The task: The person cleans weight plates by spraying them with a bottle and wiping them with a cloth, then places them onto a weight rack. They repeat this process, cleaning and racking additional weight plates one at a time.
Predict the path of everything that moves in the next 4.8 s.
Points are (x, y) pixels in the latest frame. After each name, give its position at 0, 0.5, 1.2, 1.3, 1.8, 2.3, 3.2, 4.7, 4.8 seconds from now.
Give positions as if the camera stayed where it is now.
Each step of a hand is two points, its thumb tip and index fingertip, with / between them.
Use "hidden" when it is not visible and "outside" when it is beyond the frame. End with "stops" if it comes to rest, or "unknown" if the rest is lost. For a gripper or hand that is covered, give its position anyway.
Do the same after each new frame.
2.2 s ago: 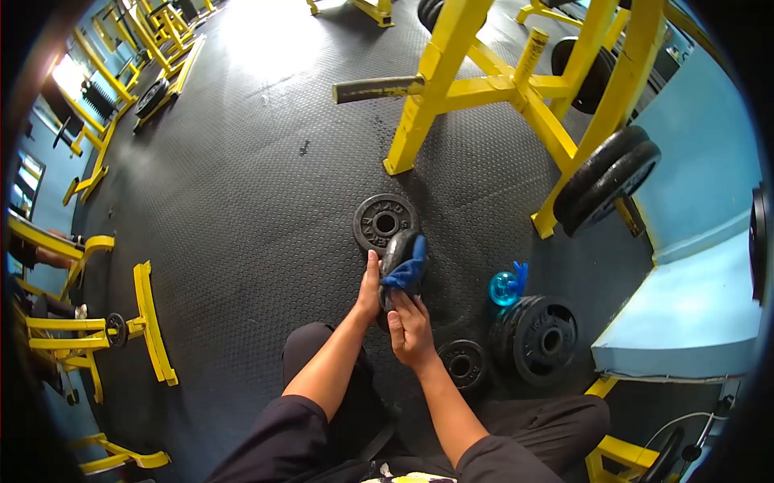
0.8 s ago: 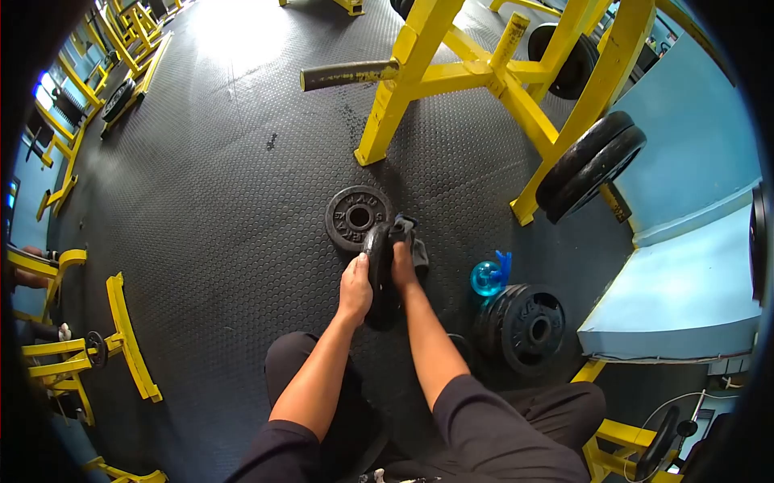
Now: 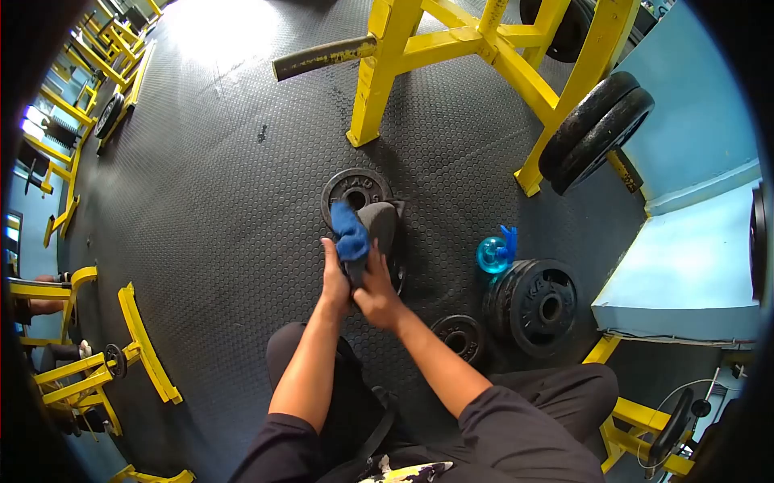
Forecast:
black weight plate: (373, 256) (371, 259) (384, 267) (389, 272) (435, 348) hidden hidden hidden hidden
blue and grey cloth: (360, 233) (406, 280) (415, 293) (424, 302) (425, 290) (426, 305) stops
left hand: (322, 239)/(368, 237) (321, 235)/(364, 238) (387, 261)/(382, 259) (394, 271)/(389, 265) (433, 352)/(424, 346) unknown
right hand: (353, 292)/(347, 260) (379, 311)/(383, 289) (438, 344)/(443, 332) (451, 347)/(460, 332) (456, 332)/(459, 326) outside unknown

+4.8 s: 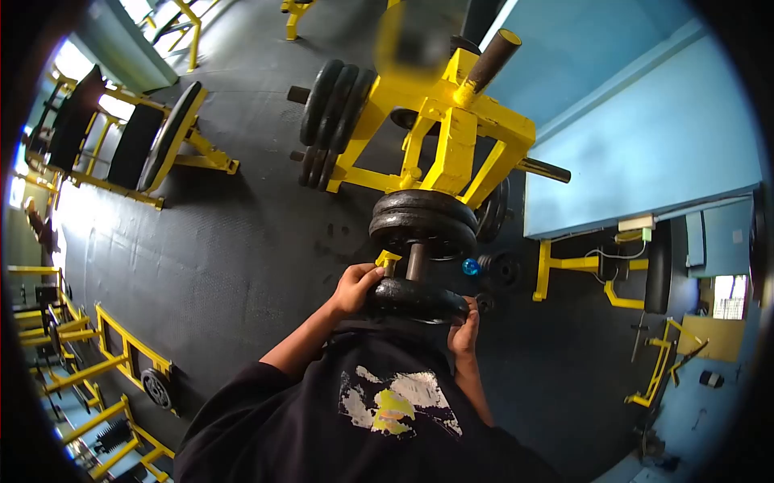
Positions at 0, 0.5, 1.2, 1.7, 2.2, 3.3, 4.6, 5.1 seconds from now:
black weight plate: (415, 301) (422, 283) (425, 249) (420, 253) (420, 253) (420, 253) hidden hidden
blue and grey cloth: (461, 304) (461, 304) (461, 304) (461, 304) (461, 304) (461, 304) (483, 309) (517, 289)
left hand: (381, 269)/(379, 285) (389, 257)/(379, 270) (375, 214)/(369, 201) (348, 283)/(337, 273) (428, 333)/(420, 324) (539, 311)/(534, 310) (508, 300)/(502, 297) (473, 276)/(463, 268)
right hand: (476, 313)/(458, 302) (480, 294)/(460, 287) (486, 261)/(486, 248) (464, 361)/(454, 362) (504, 413)/(493, 411) (580, 347)/(578, 347) (498, 311)/(496, 308) (528, 285)/(528, 283)

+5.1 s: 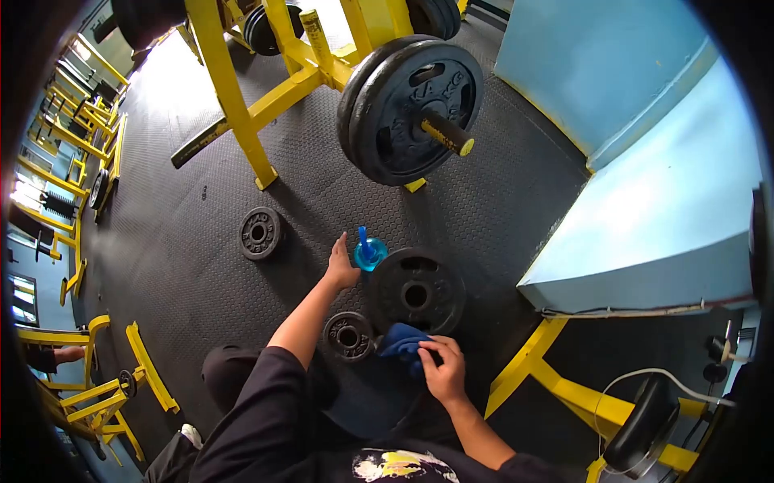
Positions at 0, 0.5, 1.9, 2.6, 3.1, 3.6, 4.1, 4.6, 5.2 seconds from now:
blue and grey cloth: (404, 344) (454, 337) (461, 395) (454, 364) (472, 272) (444, 259) (455, 283) (423, 285) (452, 252)
blue spray bottle: (369, 251) (353, 266) (380, 376) (346, 312) (349, 267) (344, 257) stops
left hand: (357, 267)/(343, 233) (358, 260)/(347, 234) (405, 361)/(394, 349) (352, 307)/(337, 281) (347, 277)/(337, 249) (343, 323)/(341, 285) (332, 309)/(328, 271) (331, 315)/(328, 278) (318, 306)/(313, 268)
right hand: (423, 350)/(425, 345) (479, 339)/(483, 329) (464, 428)/(471, 398) (470, 374)/(463, 368) (439, 313)/(448, 309) (415, 304)/(424, 272) (427, 332)/(435, 302) (373, 324)/(369, 297) (431, 260)/(455, 255)

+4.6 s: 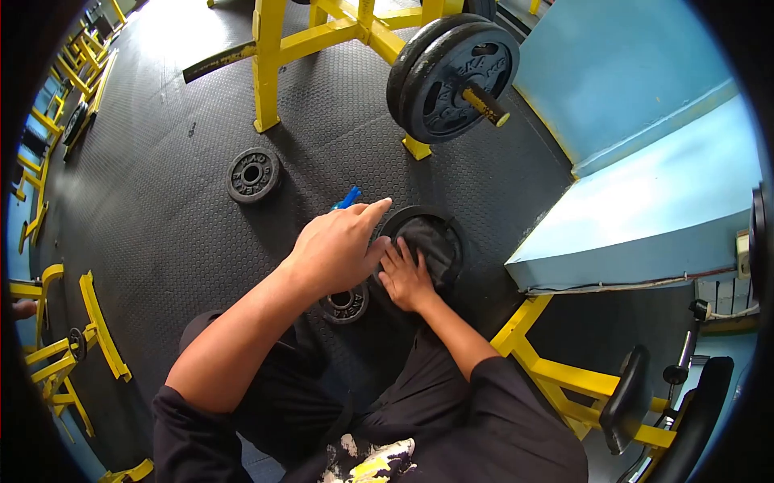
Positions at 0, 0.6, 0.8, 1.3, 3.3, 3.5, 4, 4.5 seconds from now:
blue and grey cloth: (427, 248) (447, 219) (415, 203) (391, 244) (495, 299) (515, 305) (470, 269) (449, 250)
black weight plate with grip slots: (421, 252) (421, 252) (421, 252) (421, 252) (448, 269) (432, 275) (412, 254) (400, 260)
left hand: (383, 243)/(385, 202) (373, 229)/(369, 188) (372, 232)/(368, 194) (367, 241)/(362, 201) (458, 311)/(443, 290) (460, 274)/(438, 281) (386, 202)/(425, 236) (391, 209)/(406, 241)
right hand: (382, 278)/(381, 248) (442, 222)/(461, 222) (414, 202)/(430, 208) (386, 293)/(373, 267) (481, 299)/(475, 291) (491, 309)/(478, 295) (392, 300)/(393, 270) (401, 257)/(404, 238)

